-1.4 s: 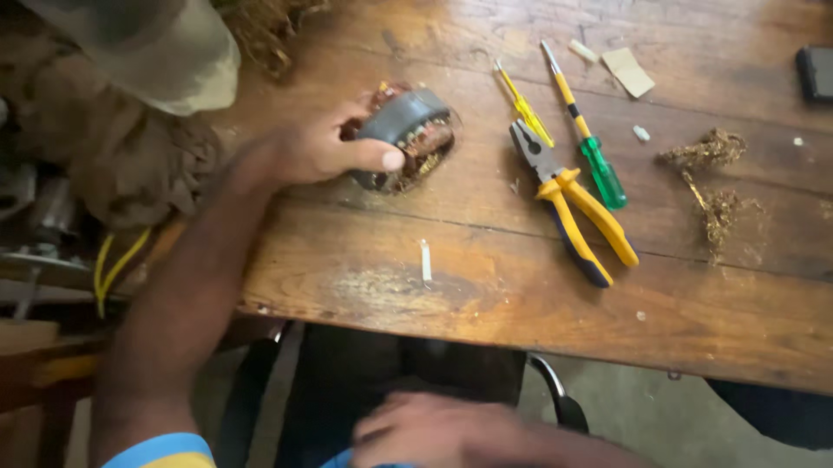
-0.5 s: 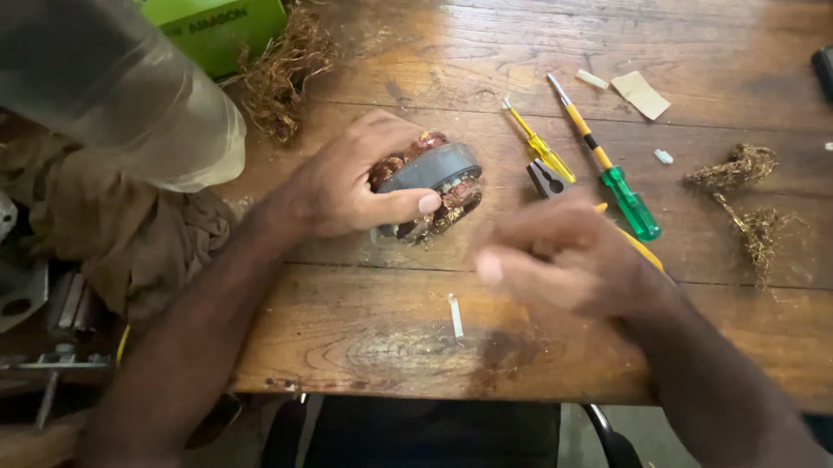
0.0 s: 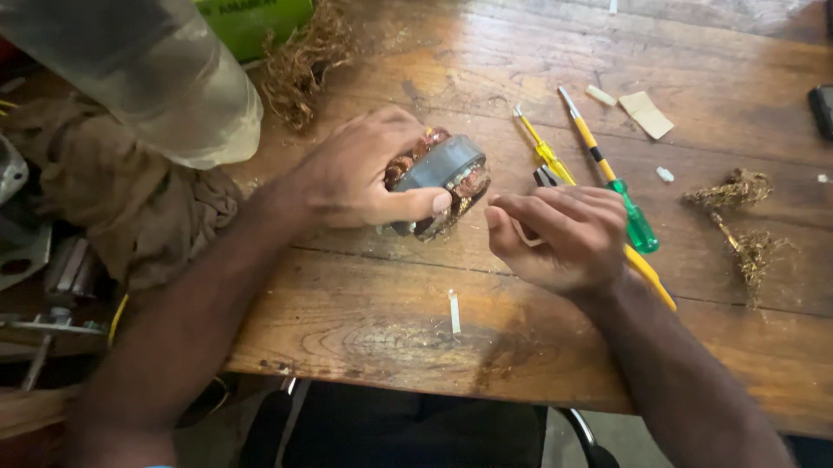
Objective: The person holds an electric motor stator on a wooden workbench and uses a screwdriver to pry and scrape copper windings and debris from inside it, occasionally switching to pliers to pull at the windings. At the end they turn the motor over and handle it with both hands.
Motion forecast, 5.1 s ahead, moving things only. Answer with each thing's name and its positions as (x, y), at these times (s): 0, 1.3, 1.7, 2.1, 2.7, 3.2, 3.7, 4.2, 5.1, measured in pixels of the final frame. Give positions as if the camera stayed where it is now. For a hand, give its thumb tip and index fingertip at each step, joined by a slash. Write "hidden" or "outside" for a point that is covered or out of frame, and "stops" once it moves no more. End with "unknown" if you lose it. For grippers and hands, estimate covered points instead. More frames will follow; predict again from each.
motor stator with copper windings: (439, 181) (452, 171) (452, 169) (453, 168) (449, 163) (454, 162) (456, 168) (455, 162) (461, 159)
small yellow tester screwdriver: (544, 151) (582, 116) (577, 140) (568, 197) (514, 211) (518, 210) (523, 203) (524, 198) (528, 196)
left hand: (438, 204)/(432, 153) (453, 193)/(459, 168) (453, 190)/(454, 162) (455, 191)/(460, 157) (453, 185)/(458, 166) (465, 180)/(454, 181) (465, 180)/(450, 180) (465, 178)/(457, 163) (472, 174)/(467, 160)
right hand: (495, 204)/(499, 206) (587, 127)/(579, 99) (585, 149)/(575, 121) (541, 207)/(532, 186) (488, 209)/(485, 187) (494, 207)/(486, 193) (505, 214)/(504, 202) (504, 208)/(502, 186) (502, 210)/(500, 197)

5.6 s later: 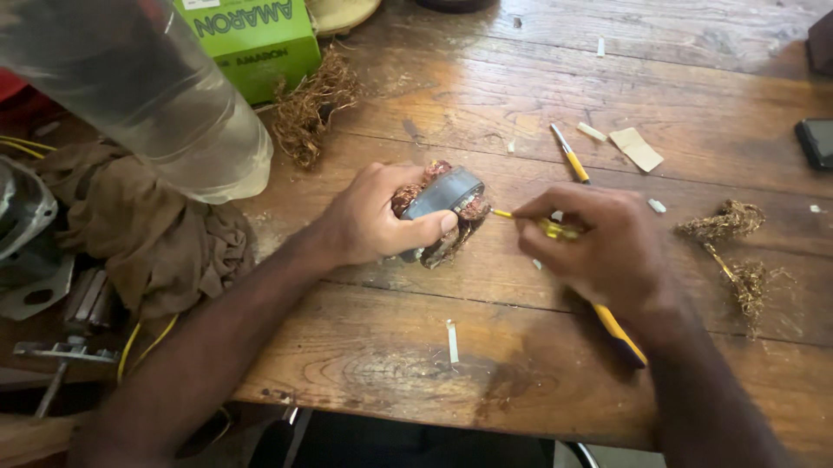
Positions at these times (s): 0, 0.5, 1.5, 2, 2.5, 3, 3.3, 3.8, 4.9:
small yellow tester screwdriver: (544, 225) (579, 184) (567, 185) stops
left hand: (446, 223)/(444, 204) (450, 225)/(455, 202) (447, 222)/(457, 184) (441, 228)/(437, 167) (437, 233)/(435, 169) (445, 233)/(442, 196) (449, 232)/(437, 195) (459, 236)/(437, 203) (456, 232)/(442, 180)
right hand: (536, 224)/(532, 209) (560, 190)/(558, 177) (496, 248)/(490, 237) (712, 131)/outside (708, 131)/(617, 148) (498, 253)/(497, 252) (469, 244)/(494, 243) (494, 229)/(495, 236) (573, 196)/(581, 176)

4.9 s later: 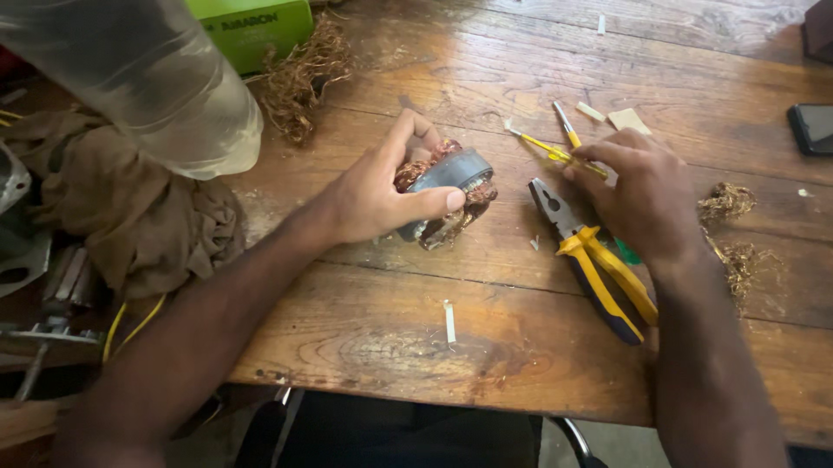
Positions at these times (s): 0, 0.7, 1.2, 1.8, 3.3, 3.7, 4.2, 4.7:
motor stator with copper windings: (446, 187) (446, 179) (445, 179) (444, 177) (456, 154) (450, 145) (439, 167) (428, 183)
small yellow tester screwdriver: (560, 155) (513, 216) (480, 205) (477, 204) (491, 178) (484, 171) (504, 206) (479, 247)
left hand: (453, 201)/(439, 150) (456, 193)/(459, 144) (457, 193)/(461, 134) (457, 193)/(454, 129) (464, 165)/(487, 126) (453, 160)/(477, 117) (447, 176)/(474, 123) (446, 189)/(462, 132)
right hand: (571, 169)/(579, 148) (524, 241)/(516, 215) (500, 239)/(493, 218) (492, 245)/(494, 214) (524, 206)/(507, 187) (511, 222)/(507, 201) (500, 231)/(499, 213) (469, 249)/(471, 234)

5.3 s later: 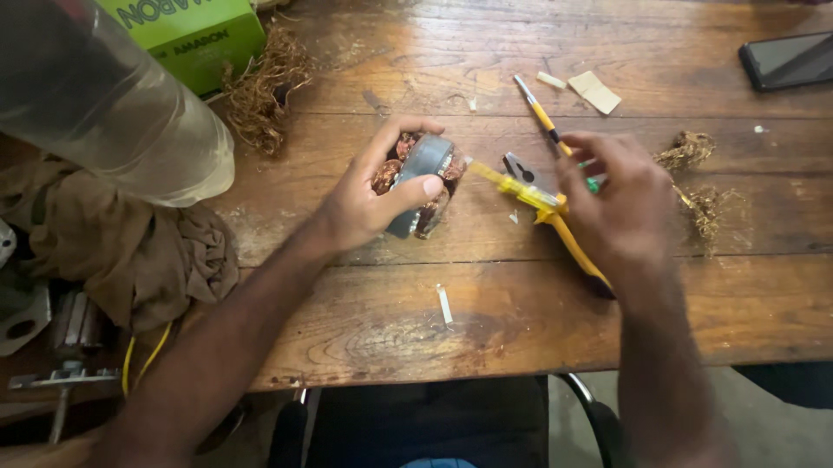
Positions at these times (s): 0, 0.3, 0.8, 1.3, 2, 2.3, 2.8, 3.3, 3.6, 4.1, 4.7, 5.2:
motor stator with copper windings: (419, 182) (416, 188) (414, 190) (421, 194) (418, 187) (418, 197) (426, 194) (429, 199) (429, 198) (424, 194) (433, 192) (441, 187)
small yellow tester screwdriver: (518, 190) (467, 245) stops
green-handled screwdriver: (568, 151) (582, 147) (495, 303) (470, 304) (445, 303) (448, 268) (536, 250) (542, 313) (529, 299) (532, 272) (519, 270) (559, 242)
left hand: (434, 189)/(440, 135) (425, 198)/(443, 142) (425, 205)/(434, 142) (442, 210)/(440, 141) (437, 180)/(434, 136) (434, 176)/(431, 145) (440, 203)/(448, 137) (441, 212)/(445, 149) (446, 210)/(450, 157) (446, 213)/(447, 159) (454, 207)/(453, 154) (458, 211)/(462, 154)
right hand: (555, 168)/(564, 140) (583, 172)/(591, 146) (504, 330)/(489, 274) (478, 330)/(477, 277) (436, 320)/(445, 273) (451, 300)/(468, 247) (529, 293)/(543, 231) (546, 347)/(552, 300) (538, 348)/(536, 290) (545, 315)/(536, 283) (554, 298)/(543, 264) (587, 253)/(569, 242)

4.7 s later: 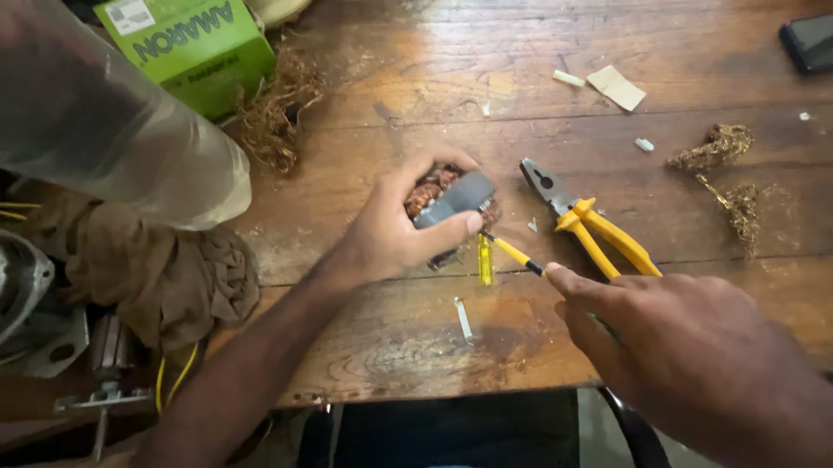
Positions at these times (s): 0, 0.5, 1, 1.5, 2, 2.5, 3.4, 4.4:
motor stator with copper windings: (453, 208) (461, 202) (448, 206) (442, 224) (442, 227) (449, 225) (460, 210) (467, 215)
green-handled screwdriver: (547, 276) (588, 244) (589, 259) (651, 331) (580, 309) (658, 202) (639, 141) (639, 141)
left hand: (474, 223)/(471, 169) (479, 227)/(482, 168) (469, 202)/(472, 148) (451, 241)/(444, 163) (450, 242)/(469, 177) (463, 243)/(473, 175) (465, 245)/(468, 160) (449, 187)/(469, 152)
right hand: (584, 313)/(571, 275) (618, 263)/(599, 250) (618, 311)/(601, 268) (642, 396)/(644, 336) (608, 374)/(609, 328) (630, 267)/(639, 222) (488, 232)/(496, 156) (507, 211)/(510, 156)

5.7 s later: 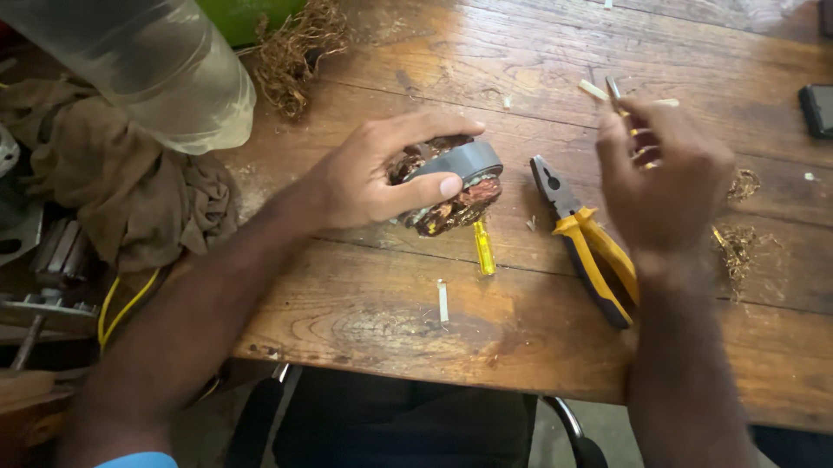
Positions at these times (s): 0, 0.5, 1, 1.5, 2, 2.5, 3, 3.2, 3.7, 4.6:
motor stator with copper windings: (449, 179) (439, 179) (425, 184) (424, 181) (430, 175) (433, 176) (429, 175) (428, 174) (429, 176) (430, 166)
green-handled screwdriver: (640, 149) (634, 148) (586, 309) (512, 278) (498, 264) (534, 233) (520, 253) (521, 251) (522, 252) (538, 221)
left hand: (449, 188)/(475, 127) (436, 180)/(469, 135) (440, 200)/(455, 140) (445, 213)/(464, 140) (447, 203)/(462, 136) (450, 198)/(467, 142) (445, 196)/(462, 142) (443, 195)/(460, 142) (444, 199)/(459, 143) (441, 191)/(456, 141)
right hand: (629, 117)/(629, 111) (630, 156)/(645, 136) (591, 314)/(595, 286) (539, 322)/(529, 279) (541, 300)/(527, 236) (584, 269)/(580, 266) (533, 265)/(538, 259) (517, 277)/(521, 248) (557, 278)/(539, 245) (545, 248)/(524, 237)

